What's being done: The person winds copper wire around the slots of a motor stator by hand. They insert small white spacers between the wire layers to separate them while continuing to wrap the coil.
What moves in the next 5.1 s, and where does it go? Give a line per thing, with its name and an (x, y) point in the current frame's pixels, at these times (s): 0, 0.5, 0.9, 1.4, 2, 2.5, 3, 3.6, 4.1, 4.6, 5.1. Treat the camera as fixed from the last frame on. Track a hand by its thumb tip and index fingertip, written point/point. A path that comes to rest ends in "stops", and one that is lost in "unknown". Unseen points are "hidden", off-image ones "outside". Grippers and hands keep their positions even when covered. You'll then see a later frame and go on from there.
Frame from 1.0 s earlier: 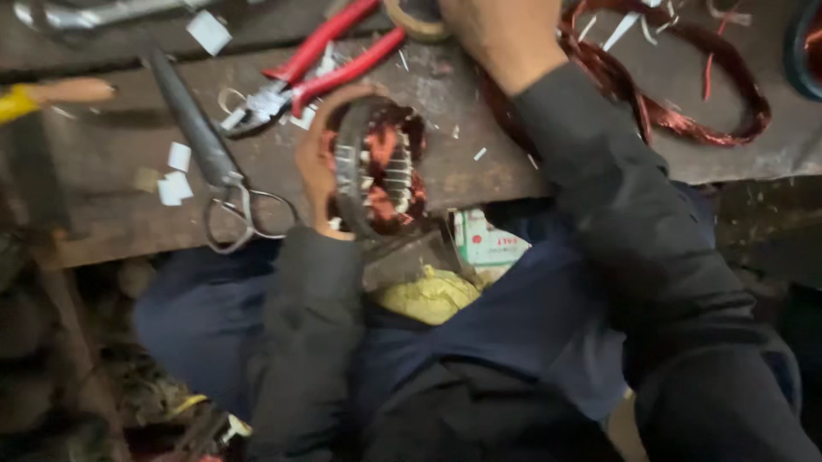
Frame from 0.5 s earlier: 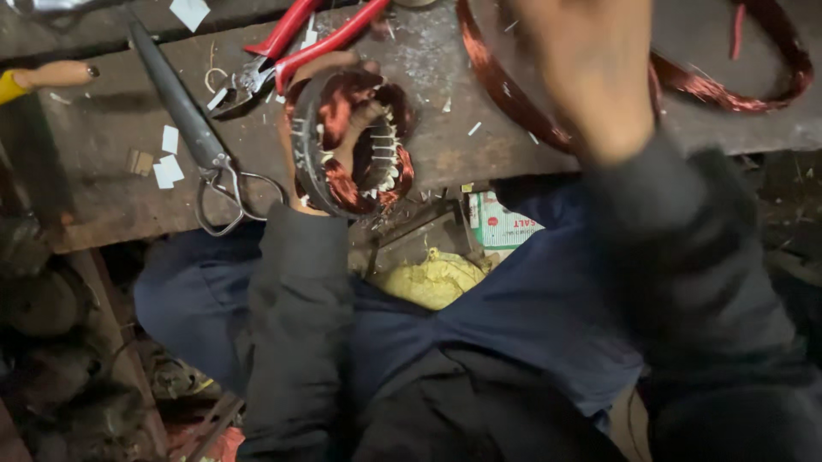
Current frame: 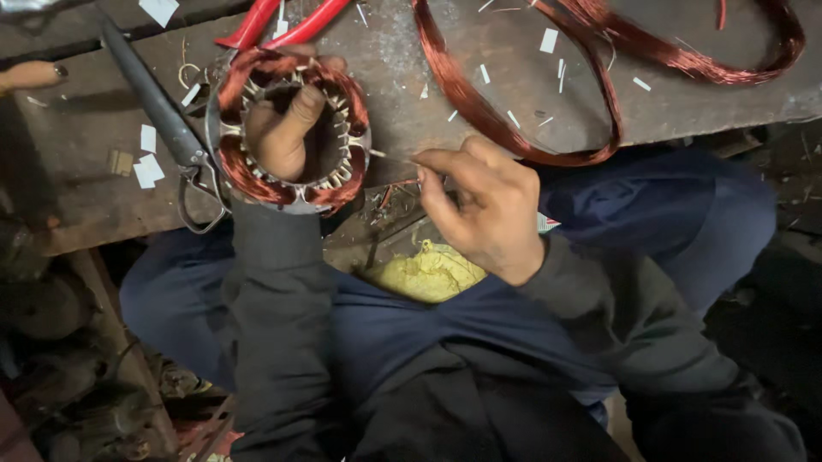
motor stator with copper windings: (290, 131) (303, 137) (315, 139) (347, 140) (347, 140) (348, 132) (347, 139) (355, 143) (356, 144) (358, 143) (351, 156)
left hand: (310, 89)/(309, 54) (327, 97)/(315, 60) (348, 102)/(326, 62) (364, 107)/(346, 55) (357, 122)/(346, 71) (351, 123)/(344, 72) (347, 117)/(331, 74) (364, 126)/(344, 71) (367, 127)/(347, 72) (365, 128)/(346, 75) (316, 174)/(308, 129)
right hand: (427, 170)/(426, 151) (422, 150)/(418, 136) (412, 141)/(406, 127) (410, 140)/(404, 110) (394, 141)/(403, 88) (397, 115)/(403, 82) (390, 118)/(402, 88) (399, 126)/(408, 93) (394, 123)/(409, 93) (396, 117)/(416, 98) (425, 134)/(430, 100)

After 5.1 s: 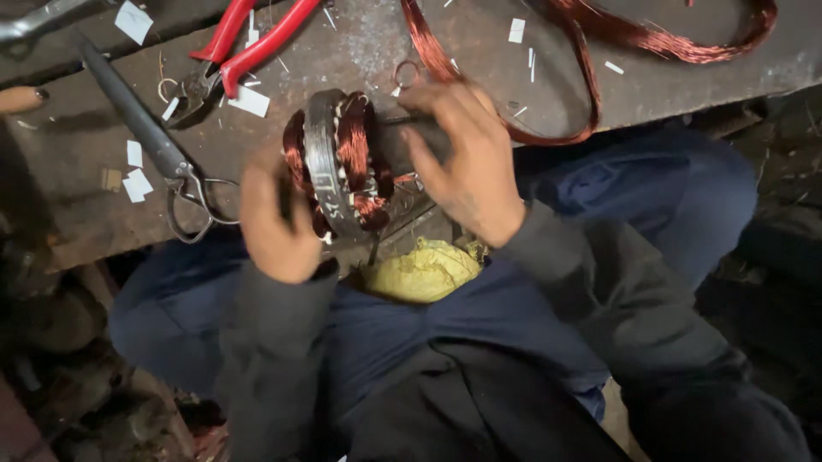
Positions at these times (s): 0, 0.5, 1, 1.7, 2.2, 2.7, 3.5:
motor stator with copper windings: (337, 164) (337, 168) (339, 169) (331, 121) (331, 121) (331, 121) hidden
long copper wire coil: (503, 56) (503, 56) (503, 56) (503, 56) (503, 35) (516, 14) (551, 28)
left hand: (304, 185)/(292, 141) (370, 229)/(350, 197) (364, 228)/(342, 199) (385, 215)/(321, 152) (380, 213)/(322, 145) (346, 214)/(276, 150) outside
right hand: (406, 137)/(407, 104) (405, 195)/(379, 165) (405, 200)/(387, 161) (561, 47)/(586, 27) (561, 40)/(578, 44) (525, 112)/(546, 98) (512, 186)/(518, 185)

